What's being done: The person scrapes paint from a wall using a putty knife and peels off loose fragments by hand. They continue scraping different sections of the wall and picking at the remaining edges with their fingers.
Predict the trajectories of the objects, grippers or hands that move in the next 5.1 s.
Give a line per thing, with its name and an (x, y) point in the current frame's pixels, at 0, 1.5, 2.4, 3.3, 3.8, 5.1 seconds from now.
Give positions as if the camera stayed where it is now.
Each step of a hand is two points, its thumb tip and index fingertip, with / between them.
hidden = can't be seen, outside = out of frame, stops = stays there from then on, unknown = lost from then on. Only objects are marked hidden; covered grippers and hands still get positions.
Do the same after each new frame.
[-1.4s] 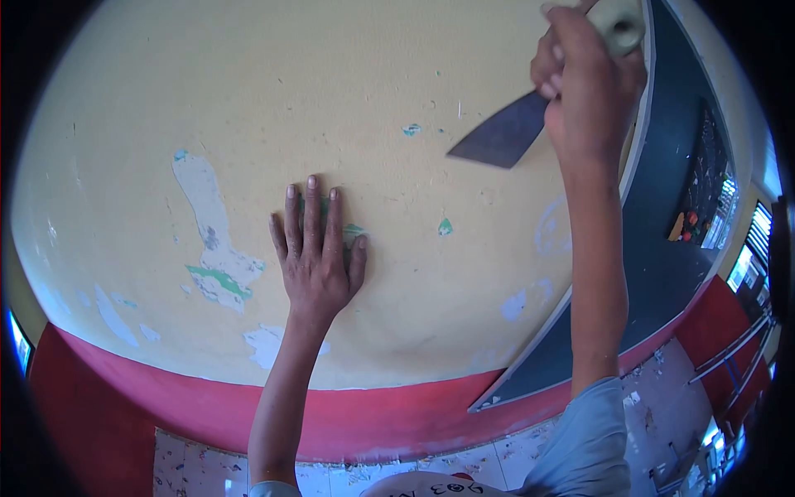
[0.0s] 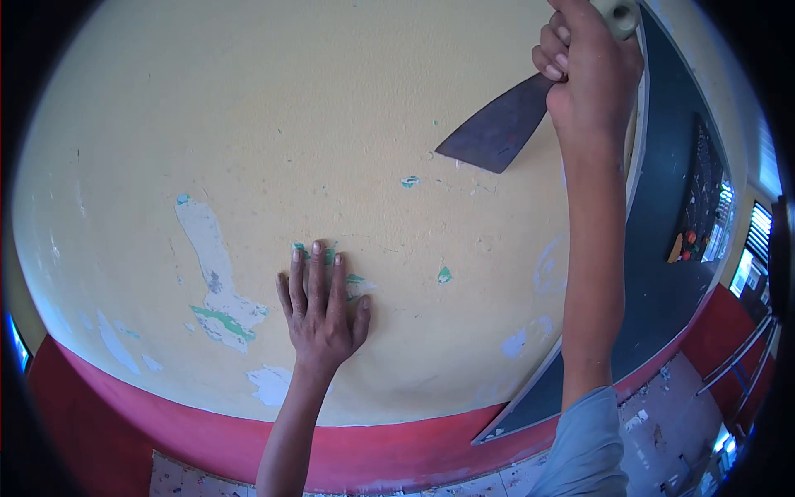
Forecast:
putty knife with pale handle: (524, 103) (394, 335) (378, 139) (373, 142) (367, 137) (411, 235)
left hand: (361, 297)/(333, 255) (354, 332)/(334, 296) unknown
right hand: (536, 3)/(559, 23) (401, 232)/(416, 196) (354, 0)/(385, 30) outside/(378, 14) outside/(370, 3) (359, 119)/(396, 141)

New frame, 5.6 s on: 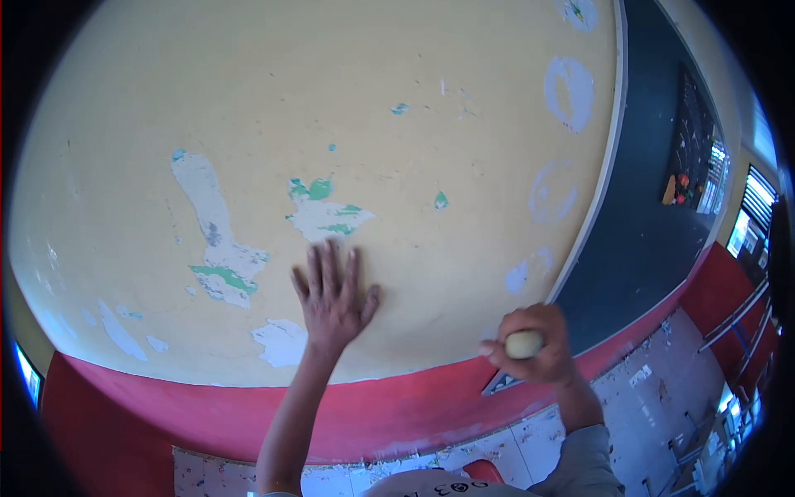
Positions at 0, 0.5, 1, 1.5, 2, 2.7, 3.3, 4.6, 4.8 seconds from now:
putty knife with pale handle: (523, 344) (464, 420) (460, 417) (485, 400) (489, 404) (479, 400) (493, 360) (469, 389) (472, 389)
left hand: (372, 289)/(350, 249) (437, 441)/(432, 419) (433, 438)/(431, 434) (401, 405)/(402, 397) (385, 368)/(357, 337) (376, 362)/(341, 339) (383, 362)/(367, 340) (382, 364)/(370, 351) (378, 364)/(367, 352)
right hand: (481, 348)/(505, 348) (447, 402)/(459, 408) (475, 372)/(483, 377) (503, 358)/(511, 365) (508, 362)/(512, 368) (495, 358)/(502, 365) (521, 325)/(530, 332) (496, 342)/(499, 348) (499, 343)/(503, 348)

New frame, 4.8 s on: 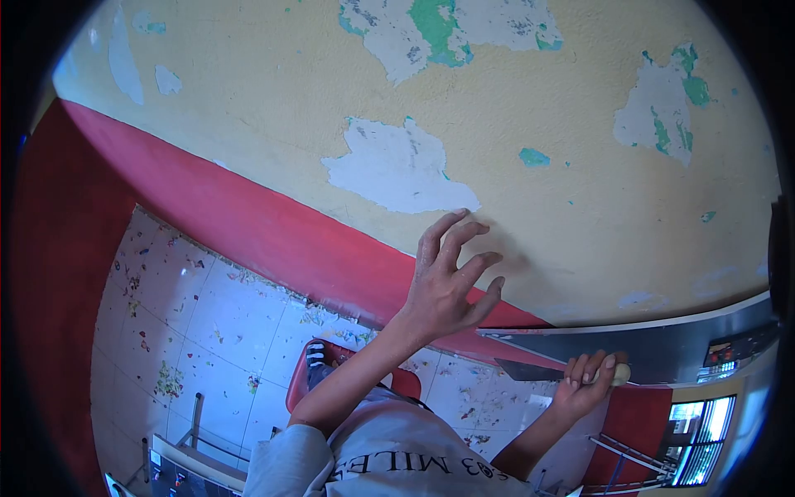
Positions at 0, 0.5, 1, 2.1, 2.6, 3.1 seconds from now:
left hand: (492, 279)/(495, 260) (497, 270)/(499, 248) (494, 268)/(487, 225) (477, 215)/(468, 212) (476, 239)/(468, 233) (464, 339)/(473, 284)
right hand: (611, 358)/(606, 363) (608, 357)/(604, 363) (604, 359)/(599, 365) (599, 366)/(593, 367) (589, 361)/(584, 367) (535, 392)/(539, 371)

